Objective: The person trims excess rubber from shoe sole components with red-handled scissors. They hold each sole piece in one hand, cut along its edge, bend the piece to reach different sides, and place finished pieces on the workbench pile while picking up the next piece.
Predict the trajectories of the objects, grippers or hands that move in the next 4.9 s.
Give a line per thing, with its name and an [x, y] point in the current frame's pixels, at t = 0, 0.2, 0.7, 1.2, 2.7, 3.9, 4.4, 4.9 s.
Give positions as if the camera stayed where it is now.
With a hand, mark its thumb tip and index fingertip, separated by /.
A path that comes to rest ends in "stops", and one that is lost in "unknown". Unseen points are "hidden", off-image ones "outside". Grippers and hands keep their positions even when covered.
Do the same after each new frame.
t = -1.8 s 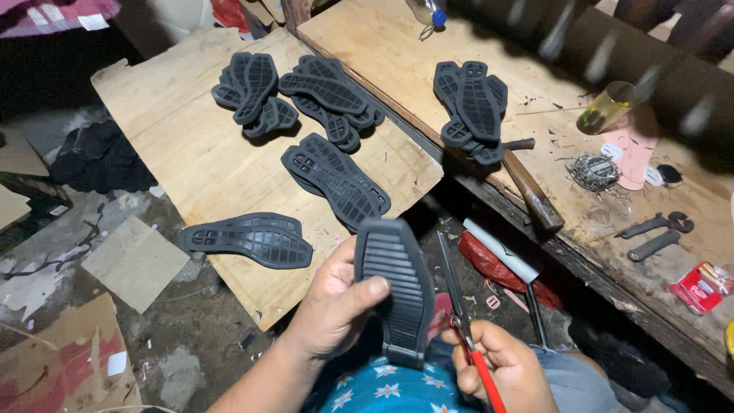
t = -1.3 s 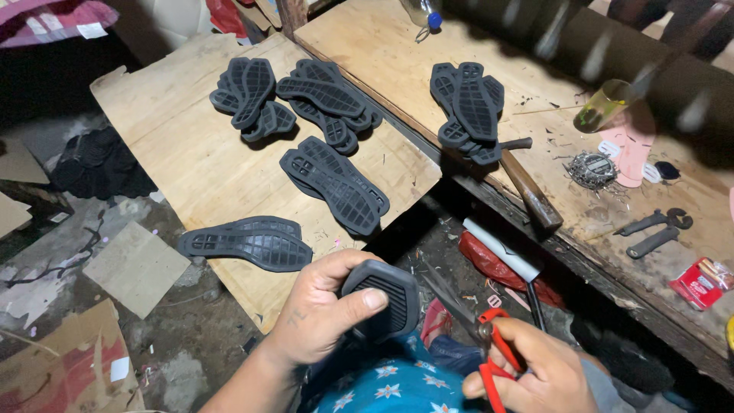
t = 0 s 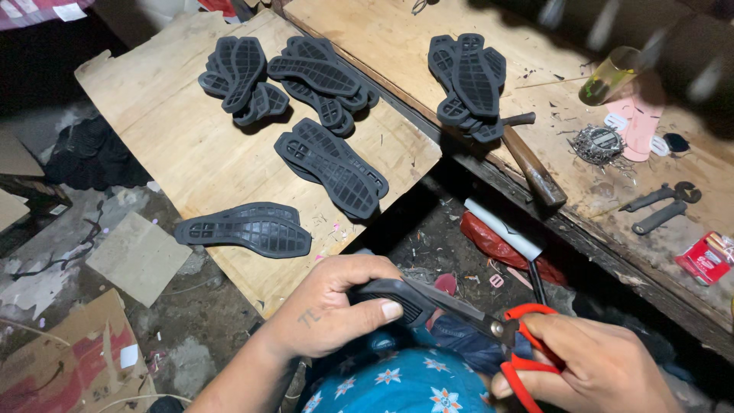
red-handled scissors: [499, 329] [503, 315] [468, 318] [473, 318] [509, 299] [517, 312] [508, 314] [505, 317]
black rubber shoe sole: [396, 302] [390, 292] [409, 300] [403, 298] [387, 311] [373, 327] [377, 331] [376, 336]
left hand: [393, 311]/[401, 295] [380, 290]/[378, 261] [380, 286]/[376, 252] [380, 288]/[382, 257] [358, 251]/[422, 241] [369, 258]/[430, 271] [379, 265]/[441, 281] [382, 272]/[435, 306]
right hand: [513, 392]/[522, 336] [496, 376]/[514, 319] [460, 374]/[483, 329] [465, 367]/[493, 319] [501, 338]/[547, 293] [524, 359]/[556, 311] [522, 359]/[549, 310] [523, 366]/[547, 314]

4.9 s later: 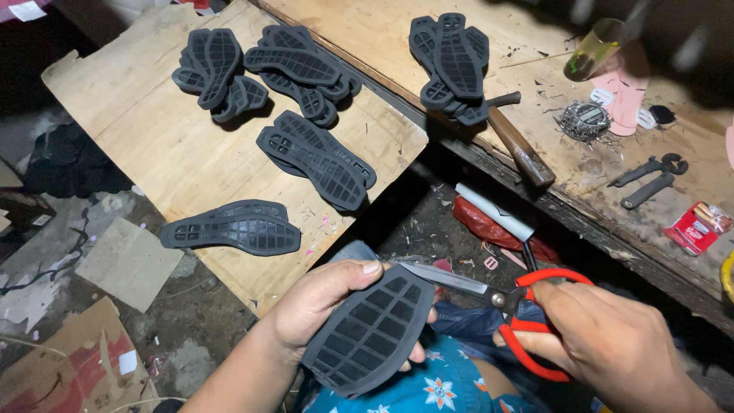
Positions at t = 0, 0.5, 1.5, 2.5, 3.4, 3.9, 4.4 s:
red-handled scissors: [499, 299] [506, 305] [540, 262] [462, 306] [461, 321] [465, 301] [461, 313]
black rubber shoe sole: [369, 328] [366, 344] [435, 266] [339, 218] [320, 218] [301, 207] [311, 232]
left hand: [372, 263]/[427, 294] [380, 280]/[423, 322] [399, 279]/[375, 238] [343, 235]/[342, 198] [340, 245]/[341, 221] [361, 251]/[363, 231] [339, 250]/[343, 226]
right hand: [518, 346]/[540, 295] [535, 349]/[545, 286] [482, 314]/[488, 267] [468, 352]/[474, 312] [463, 383]/[471, 324] [479, 341]/[446, 320] [455, 357]/[446, 315]

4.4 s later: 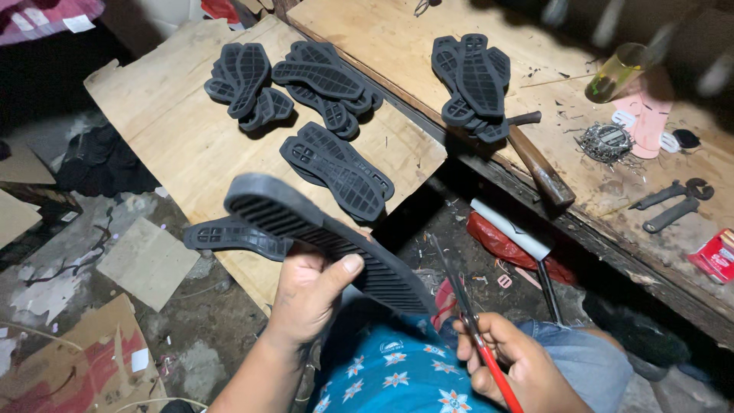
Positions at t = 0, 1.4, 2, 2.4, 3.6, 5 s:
red-handled scissors: [474, 330] [472, 338] [467, 333] [492, 324] [455, 342] [491, 317]
black rubber shoe sole: [330, 241] [334, 272] [346, 280] [352, 265] [371, 289] [360, 240]
left hand: [356, 259]/[362, 236] [367, 277]/[351, 257] [378, 287]/[365, 266] [357, 275]/[360, 237] [373, 293]/[372, 272] [354, 249]/[359, 216]
right hand: [466, 375]/[458, 332] [464, 390]/[490, 343] [473, 391]/[501, 361] [478, 371]/[485, 328] [454, 398]/[461, 351] [476, 344]/[489, 320]

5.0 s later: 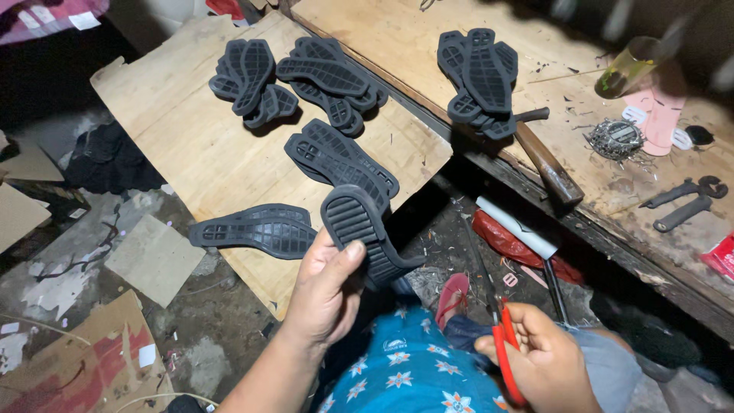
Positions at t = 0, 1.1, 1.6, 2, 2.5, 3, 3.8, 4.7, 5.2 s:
red-handled scissors: [497, 315] [465, 299] [469, 299] [488, 289] [495, 276] [505, 286] [522, 303] [530, 311] [531, 311]
black rubber shoe sole: [365, 239] [408, 301] [416, 304] [416, 285] [430, 262] [430, 272] [410, 267] [413, 275] [413, 275]
left hand: [358, 248]/[364, 214] [389, 280]/[416, 264] [394, 286]/[420, 264] [393, 273]/[407, 223] [404, 257]/[415, 224] [411, 266]/[421, 238] [407, 281]/[420, 255] [396, 284]/[415, 269] [393, 293]/[412, 258]
right hand: [481, 343]/[494, 319] [457, 344]/[488, 298] [461, 344]/[492, 299] [474, 334]/[510, 286] [482, 326]/[513, 272] [482, 331]/[515, 283] [528, 344]/[547, 299] [534, 361]/[561, 307] [550, 367]/[574, 311]

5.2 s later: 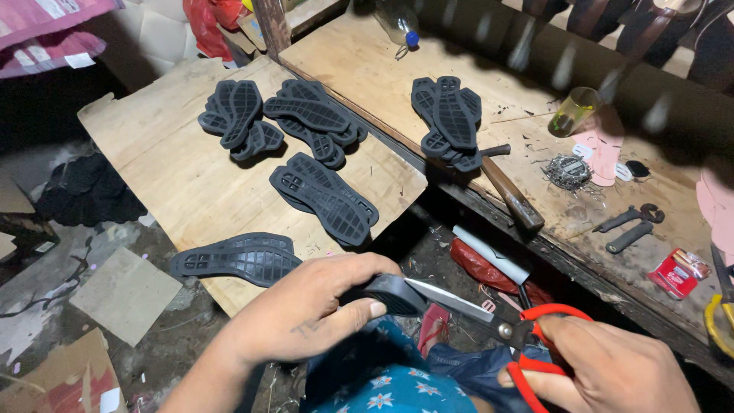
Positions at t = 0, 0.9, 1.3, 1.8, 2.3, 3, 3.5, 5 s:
red-handled scissors: [506, 330] [477, 329] [473, 332] [480, 336] [490, 341] [475, 333] [489, 308] [470, 328]
black rubber shoe sole: [393, 295] [313, 272] [338, 258] [302, 257] [314, 269] [419, 300] [416, 317] [400, 307]
left hand: [375, 312]/[392, 279] [355, 291]/[354, 273] [353, 286]/[359, 271] [360, 295]/[361, 271] [371, 303]/[363, 279] [409, 276]/[404, 251] [361, 279]/[413, 248] [350, 300]/[387, 254]
right hand: [526, 384]/[544, 329] [465, 377]/[488, 321] [467, 388]/[489, 339] [477, 387]/[502, 338] [496, 388]/[517, 336] [456, 372]/[450, 311] [458, 355]/[450, 314] [477, 373]/[498, 331]

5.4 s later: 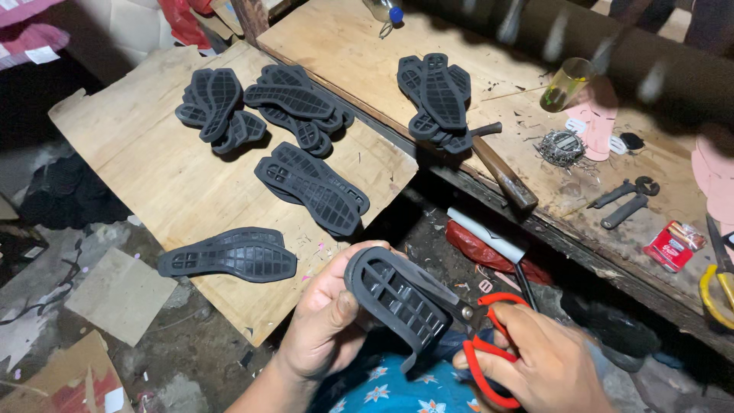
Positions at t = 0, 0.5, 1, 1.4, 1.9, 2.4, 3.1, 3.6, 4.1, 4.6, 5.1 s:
red-handled scissors: [468, 312] [474, 311] [476, 305] [480, 308] [481, 313] [481, 319] [482, 322] [483, 329] [497, 319] [478, 306] [473, 304]
black rubber shoe sole: [398, 301] [395, 312] [385, 326] [377, 335] [368, 342] [361, 352] [357, 354] [345, 358] [389, 194] [335, 257] [325, 298]
left hand: [343, 297]/[383, 246] [337, 276]/[380, 236] [336, 277]/[394, 251] [339, 274]/[401, 261] [343, 269]/[401, 275] [349, 275]/[404, 298] [351, 272]/[407, 303] [357, 278]/[406, 318] [318, 255]/[302, 209] [380, 291]/[355, 223] [387, 313]/[348, 257]
right hand: [473, 354]/[495, 310] [478, 355]/[495, 308] [471, 349]/[503, 301] [483, 357]/[513, 310] [482, 360]/[511, 308] [482, 363]/[512, 314] [487, 364]/[516, 313] [487, 370]/[515, 318] [489, 359]/[495, 323] [464, 353]/[502, 303] [470, 345]/[498, 302]

